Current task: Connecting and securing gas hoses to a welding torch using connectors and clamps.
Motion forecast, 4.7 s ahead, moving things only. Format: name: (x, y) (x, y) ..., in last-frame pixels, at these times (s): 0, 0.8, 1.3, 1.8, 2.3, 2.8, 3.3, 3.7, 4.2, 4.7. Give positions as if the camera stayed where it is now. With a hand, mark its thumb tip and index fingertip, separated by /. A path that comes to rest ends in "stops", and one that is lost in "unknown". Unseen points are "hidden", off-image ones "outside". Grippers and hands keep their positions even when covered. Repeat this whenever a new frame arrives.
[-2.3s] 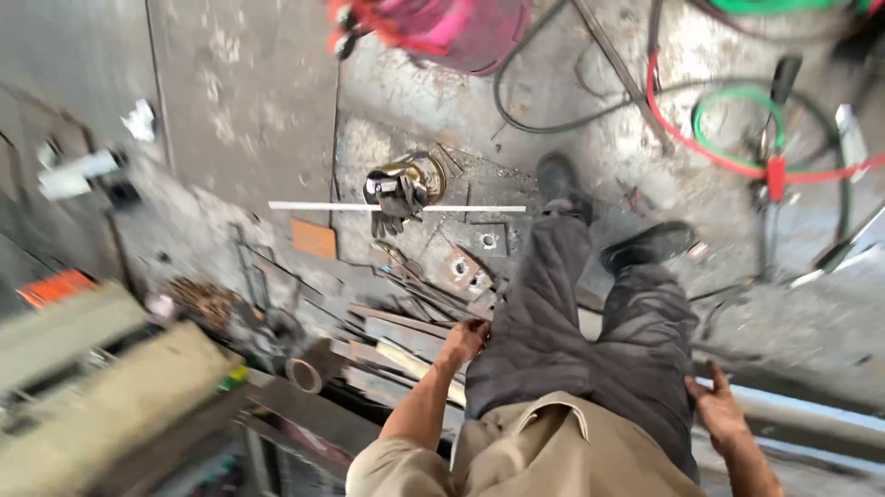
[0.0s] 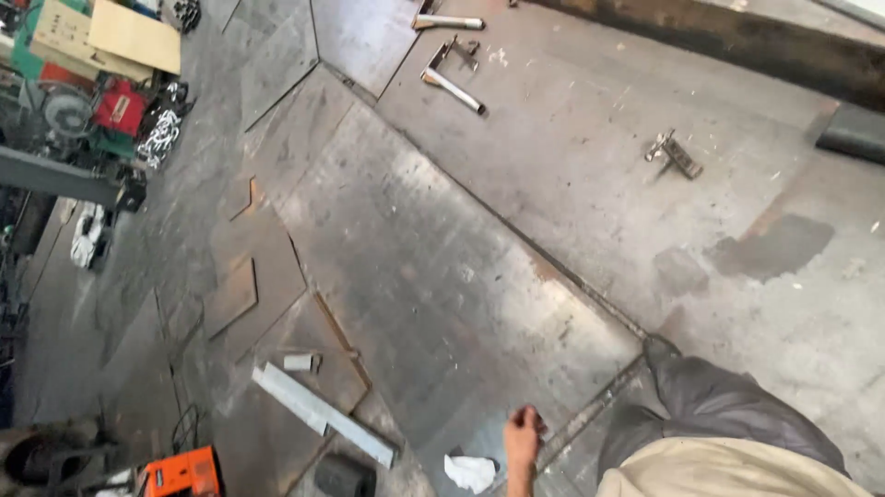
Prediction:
steel chipping hammer: hidden hidden hidden hidden hidden outside outside outside outside (441, 24)
left hand: (530, 412)/(533, 410) (409, 25)/(410, 34) outside outside outside outside outside outside outside outside

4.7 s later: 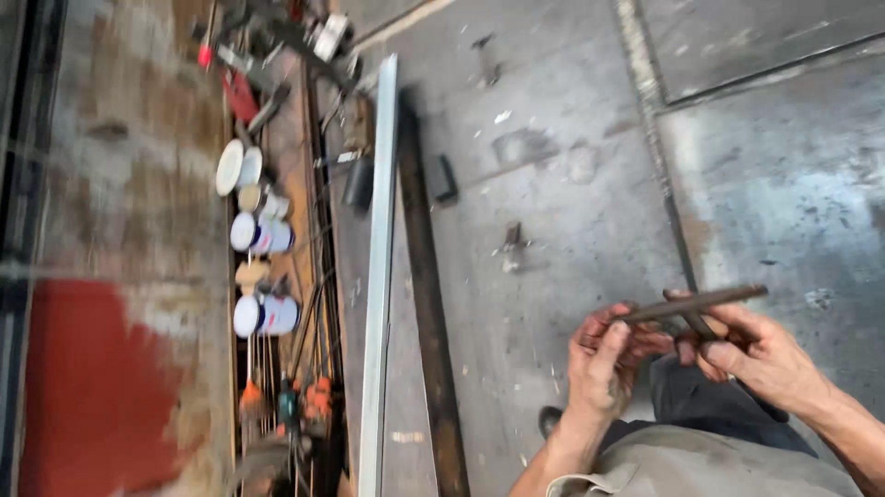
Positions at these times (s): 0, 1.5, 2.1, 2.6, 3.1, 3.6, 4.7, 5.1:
steel chipping hammer: (696, 320) outside outside outside outside outside outside outside
left hand: (606, 335)/(615, 316) outside outside outside outside outside outside outside
right hand: (705, 358)/(685, 302) outside outside outside outside outside outside outside

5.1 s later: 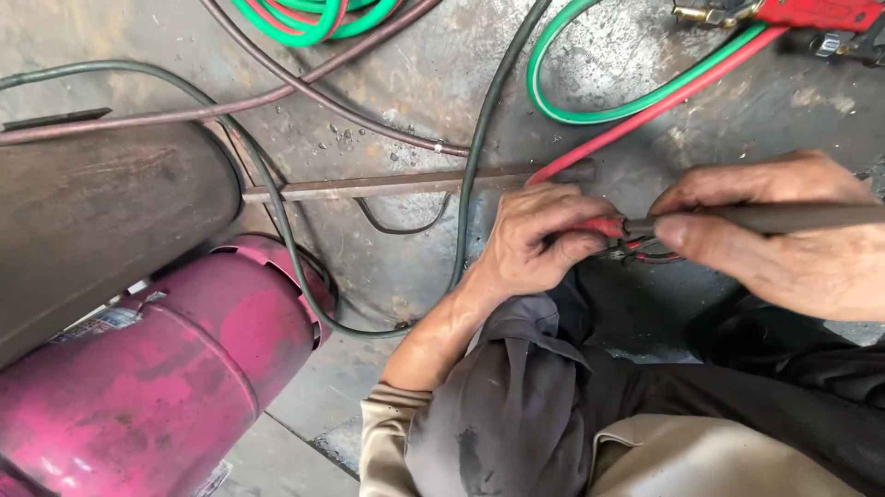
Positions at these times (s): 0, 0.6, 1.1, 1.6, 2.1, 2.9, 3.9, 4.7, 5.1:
steel chipping hammer: (788, 218) (806, 343) outside (842, 305) (818, 315) (808, 211) (740, 260) (704, 258) (702, 263)
red and green twin gas hose: (608, 138) (615, 183) (657, 153) (612, 145) (614, 159) (590, 152) (588, 168) (586, 173) (600, 186)
left hand: (606, 241)/(607, 214) (650, 313)/(653, 317) (673, 207)/(673, 151) (679, 261)/(670, 253) (679, 259)/(667, 297) (680, 230)/(647, 204) (656, 260)/(633, 255) (644, 281)/(638, 280) (671, 290)/(647, 283)
right hand: (664, 228)/(663, 222) (710, 345)/(720, 327) (781, 180)/(758, 221) (726, 288)/(743, 308) (720, 307)/(751, 288) (703, 194)/(693, 209) (652, 261)/(674, 233) (635, 260)/(592, 196) (676, 277)/(628, 212)

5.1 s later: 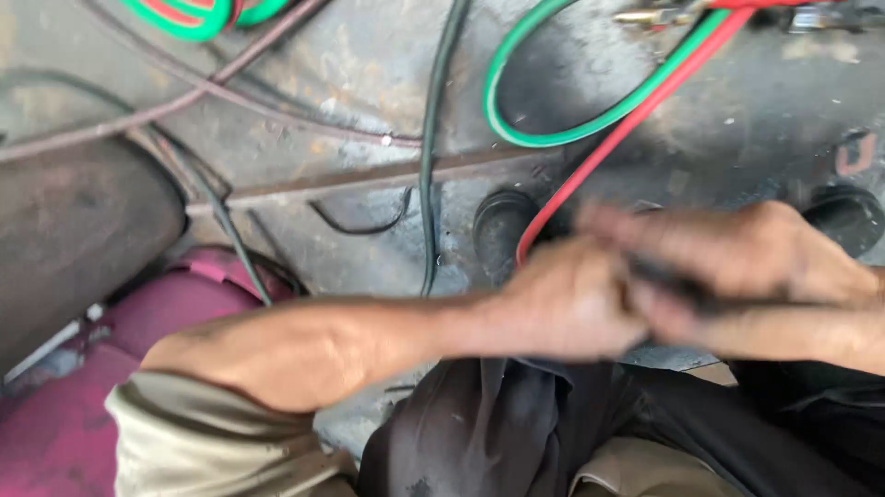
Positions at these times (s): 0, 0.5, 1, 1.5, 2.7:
steel chipping hammer: (691, 293) (611, 252) (751, 310) (762, 251) (802, 326)
red and green twin gas hose: (581, 173) (694, 73) (595, 178) (609, 140) (614, 175)
left hand: (657, 317)/(631, 306) (613, 118)/(605, 98) (693, 364)/(678, 352) (657, 239)/(650, 240) (644, 336)/(647, 304)
right hand: (663, 305)/(603, 235) (654, 97)/(616, 79) (671, 343)/(603, 305) (671, 218)/(660, 145) (703, 309)/(694, 294)

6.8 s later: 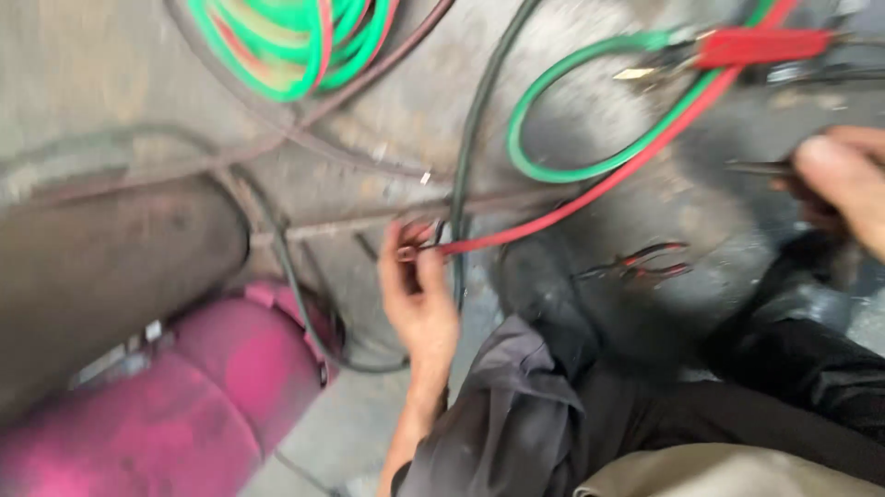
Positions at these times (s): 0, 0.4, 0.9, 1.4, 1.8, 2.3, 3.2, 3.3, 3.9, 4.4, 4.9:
steel chipping hammer: (785, 171) (798, 159) (535, 48) outside outside outside outside outside outside outside outside
left hand: (434, 253)/(403, 221) (701, 265)/(704, 215) (543, 56)/(553, 76) outside outside outside outside outside outside outside outside
right hand: (835, 150)/(804, 189) (796, 43)/(709, 149) unknown

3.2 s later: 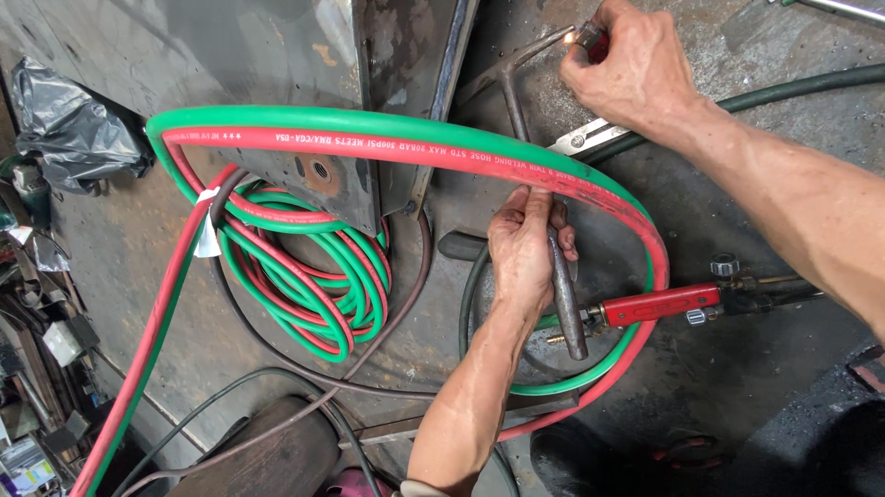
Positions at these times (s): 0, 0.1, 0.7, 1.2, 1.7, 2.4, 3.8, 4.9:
steel chipping hammer: (541, 207) (540, 208) (540, 208) (540, 207) (537, 207) (533, 209) (524, 216) (514, 211)
small red lighter: (595, 43) (593, 44) (587, 52) (579, 57) (572, 57) (566, 56) (571, 60) (569, 43)
left hand: (543, 182)/(554, 196) (541, 181)/(553, 196) (543, 179)/(555, 195) (543, 180)/(554, 196) (540, 183)/(551, 189) (531, 180)/(544, 188) (523, 186)/(536, 198) (511, 188)/(528, 189)
right hand: (578, 49)/(603, 53) (576, 50)/(601, 54) (572, 59)/(599, 54) (562, 66)/(592, 55) (559, 68)/(582, 53) (552, 74)/(572, 26) (573, 62)/(578, 50) (551, 63)/(555, 49)

